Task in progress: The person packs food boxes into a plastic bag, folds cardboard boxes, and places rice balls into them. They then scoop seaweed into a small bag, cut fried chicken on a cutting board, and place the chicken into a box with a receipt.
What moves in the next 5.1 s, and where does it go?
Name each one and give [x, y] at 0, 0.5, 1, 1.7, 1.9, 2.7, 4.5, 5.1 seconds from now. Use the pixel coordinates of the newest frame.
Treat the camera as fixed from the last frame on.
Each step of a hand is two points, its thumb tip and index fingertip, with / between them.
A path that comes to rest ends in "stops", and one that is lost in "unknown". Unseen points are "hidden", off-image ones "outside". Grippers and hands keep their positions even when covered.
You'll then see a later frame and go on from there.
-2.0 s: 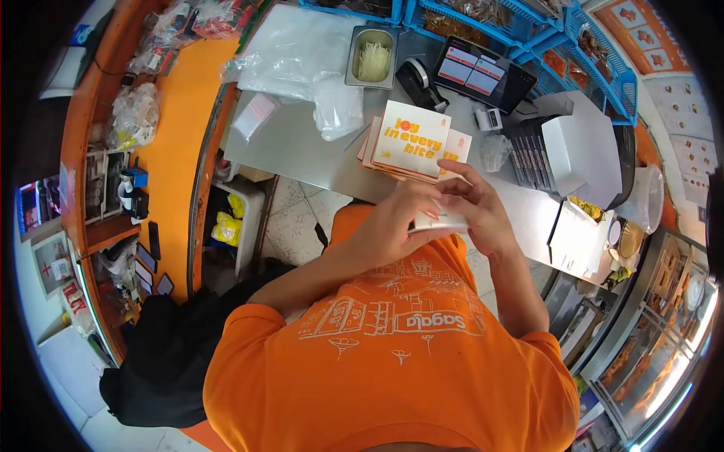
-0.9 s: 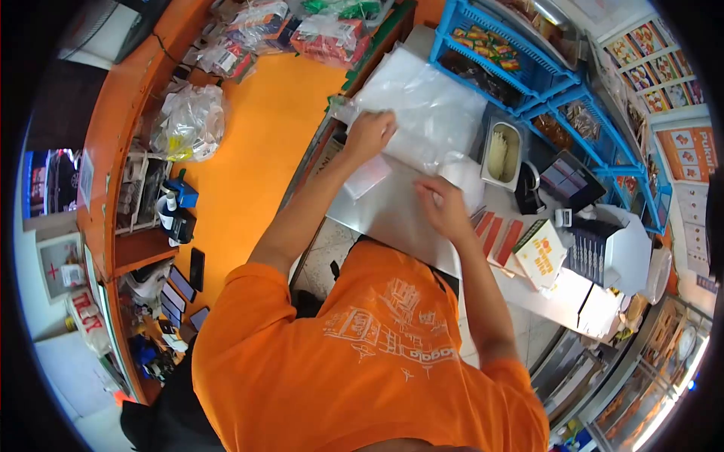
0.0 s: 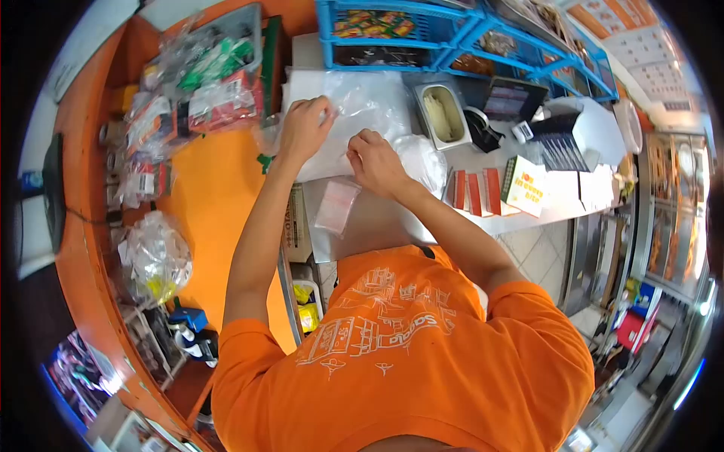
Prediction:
small green-sided food box: [525, 185] [525, 185] [525, 185] [525, 185] [525, 185] [525, 185] hidden [558, 212]
clear plastic carrier bag: [345, 119] [489, 225] [523, 206] [508, 243] [477, 255] [401, 250] [393, 224] [505, 218]
left hand: [337, 114]/[328, 110] [369, 226]/[371, 229] [442, 161]/[446, 142] [375, 293]/[370, 265] [364, 318]/[361, 307] [323, 237]/[310, 238] [310, 292]/[304, 263] [411, 235]/[420, 230]
right hand: [355, 155]/[354, 150] [514, 156]/[512, 180] [552, 185]/[536, 183] [556, 119]/[535, 116] [499, 113]/[500, 112] [459, 195]/[456, 194] [497, 193]/[483, 181] [563, 229]/[557, 191]

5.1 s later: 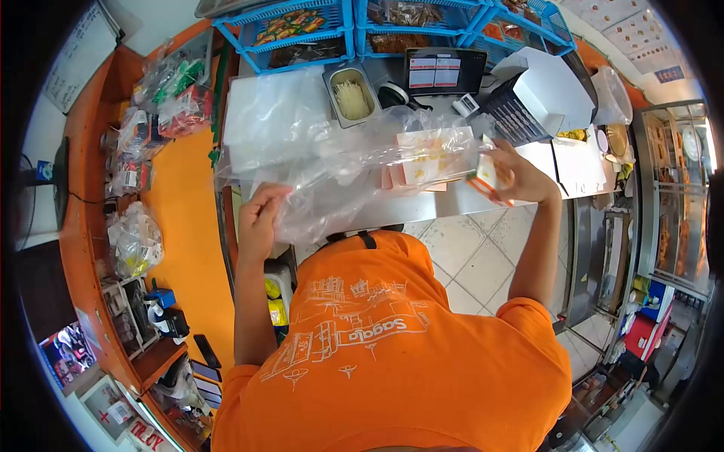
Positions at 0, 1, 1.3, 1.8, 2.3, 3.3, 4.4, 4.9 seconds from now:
large red and yellow food box: [436, 155] [436, 155] [436, 155] [423, 158] [411, 120] [328, 194] [343, 193] [343, 193]
large red and yellow food box: [399, 174] [399, 174] [399, 174] [399, 174] [399, 174] [399, 174] [406, 152] [281, 223]
clear plastic carrier bag: [356, 169] [302, 180] [304, 211] [317, 224] [300, 230] [288, 220] [273, 222] [274, 216]
left hand: [276, 199]/[284, 194] [229, 225]/[231, 194] [234, 251]/[222, 234] [241, 252]/[239, 217] [258, 251]/[250, 198] [272, 265]/[248, 215] [254, 256]/[225, 208] [239, 236]/[212, 195]
right hand: [495, 195]/[478, 149] [350, 196]/[333, 189] [341, 237]/[319, 222] [447, 178]/[412, 126] [430, 144]/[387, 74] [313, 202]/[339, 164] [408, 165]/[401, 103] [271, 239]/[281, 182]

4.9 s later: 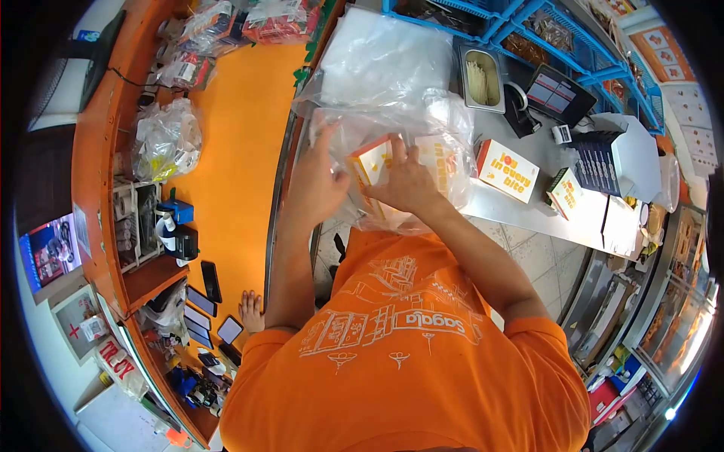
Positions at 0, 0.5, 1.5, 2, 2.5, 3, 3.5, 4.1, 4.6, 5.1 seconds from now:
small food box with receipt: hidden hidden hidden hidden hidden [587, 206] [572, 196] [590, 190] [539, 177] [474, 171]
small green-sided food box: [565, 193] [565, 193] [565, 193] [565, 193] [560, 192] [428, 191] [393, 161] stops
large red and yellow food box: [379, 175] [401, 173] [414, 182] [422, 189] stops
large red and yellow food box: [507, 171] [507, 171] [426, 206] [448, 161] [507, 171] stops
clear plastic carrier bag: [394, 167] [416, 180] [408, 178] [451, 171] [500, 197] [491, 204] [509, 202] [513, 200] [462, 208] [428, 223]
left hand: [337, 173]/[323, 115] [355, 223]/[347, 146] [348, 207]/[352, 139] [379, 222]/[399, 169] [411, 200]/[430, 166] [401, 206]/[361, 141] [398, 199]/[366, 142] [430, 195]/[416, 140] [389, 200]/[361, 139] [373, 213]/[320, 140]
right hand: [366, 189]/[396, 133] [375, 164]/[410, 132] [416, 207]/[414, 151] [422, 160]/[464, 141] [553, 203]/[562, 182] [469, 223]/[452, 178] [557, 214]/[557, 178] [572, 217]/[544, 152] [539, 193]/[489, 140] [510, 161]/[462, 147]

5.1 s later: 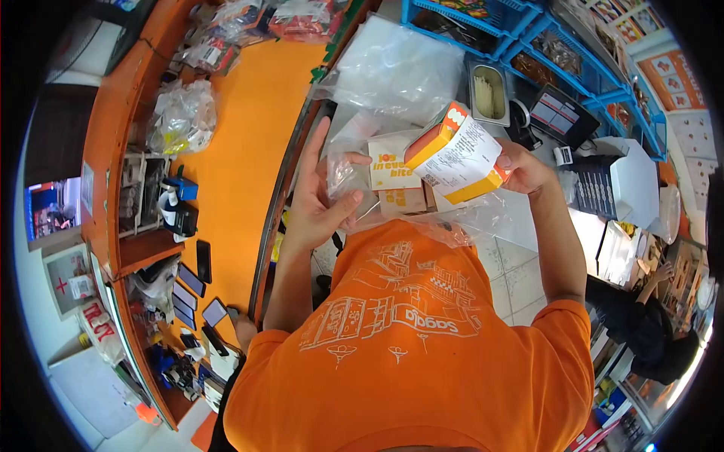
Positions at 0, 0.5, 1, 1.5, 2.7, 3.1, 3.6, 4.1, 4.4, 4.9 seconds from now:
small food box with receipt: [458, 156] [418, 192] [394, 201] [402, 194] stops
clear plastic carrier bag: [407, 190] [395, 195] [408, 189] [421, 182] [425, 207] stops
bundle of thin plastic gloves: [453, 121] [453, 121] [453, 121] [453, 121] [443, 126] [446, 130] [426, 124] [436, 137] stops
loose clear plastic gloves: hidden hidden hidden hidden hidden hidden hidden hidden [490, 146] [511, 145]
left hand: [363, 192]/[325, 122] [362, 202]/[322, 132] [369, 225]/[341, 155] [352, 209]/[346, 148] [447, 135]/[435, 101] [435, 138]/[429, 110] [413, 131]/[421, 117] [419, 119]/[423, 109] [419, 116]/[427, 111] [410, 114]/[424, 112]
right hand: [499, 160]/[457, 148] [439, 208]/[416, 169] [408, 227]/[392, 189] [478, 121]/[477, 114] [463, 113]/[476, 64] [498, 124]/[495, 137] [467, 174]/[459, 145] [481, 133]/[487, 151] [501, 128]/[491, 142] [523, 129]/[511, 129]

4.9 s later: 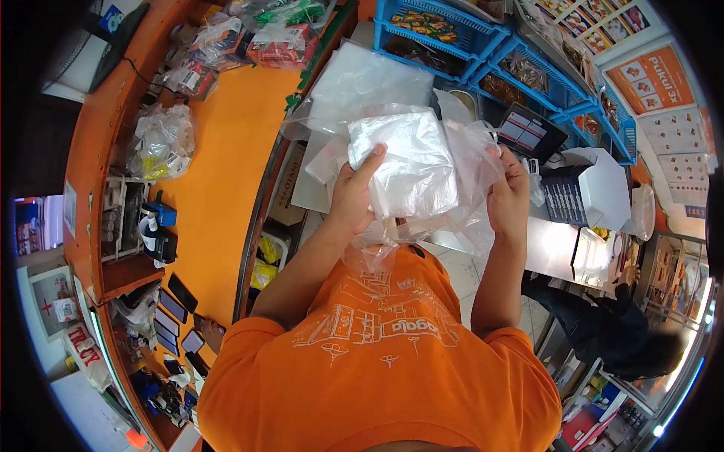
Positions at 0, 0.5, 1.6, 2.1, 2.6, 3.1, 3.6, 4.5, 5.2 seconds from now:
clear plastic carrier bag: [390, 237] [390, 237] [390, 237] [390, 237] [390, 237] [392, 204] [373, 207] [397, 198] [402, 199]
bundle of thin plastic gloves: [404, 164] [403, 162] [446, 160] [439, 121] [419, 114] stops
loose clear plastic gloves: [475, 169] [492, 163] [494, 206] [510, 192] [546, 190] [432, 279] [366, 179] [417, 173] hidden
left hand: [379, 147]/[393, 143] [377, 145]/[387, 138] [456, 161]/[448, 143] [442, 112]/[437, 111] [419, 114]/[405, 97] [331, 235]/[336, 237] [312, 217]/[326, 220] [345, 250]/[347, 246] [306, 222]/[298, 171]
right hand: [487, 154]/[475, 155] [515, 147]/[513, 136] [496, 165]/[495, 183] [540, 181]/[531, 192] [560, 212]/[563, 199] [444, 248]/[430, 255] [388, 189]/[372, 178] [399, 196]/[400, 154] [493, 230]/[515, 223]

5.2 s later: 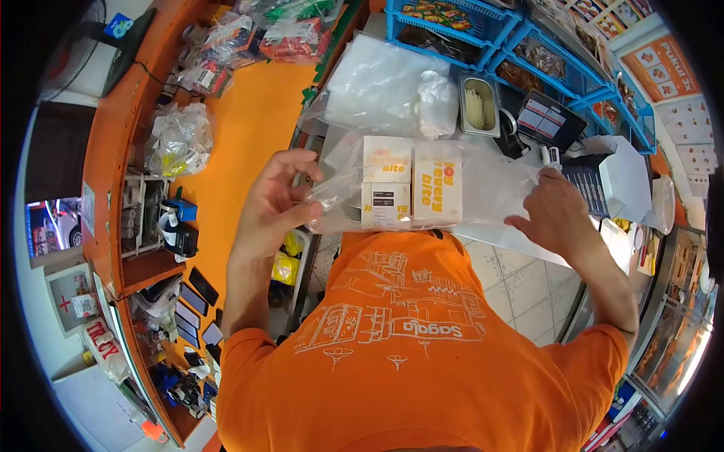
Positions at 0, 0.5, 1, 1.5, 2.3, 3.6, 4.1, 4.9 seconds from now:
small food box with receipt: [386, 205] [386, 205] [386, 205] [386, 205] [386, 205] [401, 233] [427, 230] [463, 225]
large red and yellow food box: [438, 181] [438, 181] [438, 181] [438, 181] [438, 181] [467, 172] [574, 182] [501, 182]
clear plastic carrier bag: [419, 186] [423, 181] [422, 174] [415, 182] [415, 180] [446, 215] [586, 182] [480, 193]
left hand: [322, 210]/[312, 161] [308, 202]/[299, 149] [412, 199]/[419, 173] [423, 175]/[428, 156] [417, 176]/[429, 171] [445, 147]/[465, 162] [513, 315]/[540, 302] [473, 185]/[472, 165]
right hand: [513, 219]/[536, 212] [499, 260]/[536, 239] [355, 248]/[363, 211] [384, 218]/[398, 170] [400, 198]/[429, 159] [445, 197]/[461, 203] [635, 103]/[619, 68] [472, 180]/[469, 158]

